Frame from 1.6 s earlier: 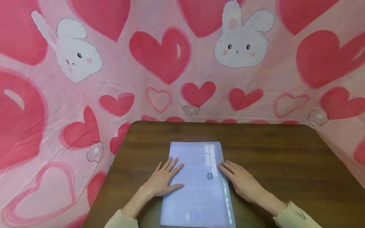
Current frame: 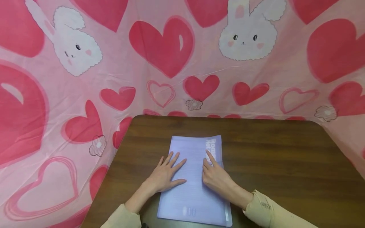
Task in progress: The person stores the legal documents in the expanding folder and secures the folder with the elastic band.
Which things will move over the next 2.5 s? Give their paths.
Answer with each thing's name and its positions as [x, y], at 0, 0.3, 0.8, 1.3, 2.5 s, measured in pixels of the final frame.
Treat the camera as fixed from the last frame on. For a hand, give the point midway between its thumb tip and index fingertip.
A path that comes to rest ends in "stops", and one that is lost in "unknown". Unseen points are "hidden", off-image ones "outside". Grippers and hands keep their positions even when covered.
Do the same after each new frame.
right hand: [208, 170] [210, 173] [211, 177] [228, 170] [259, 161]

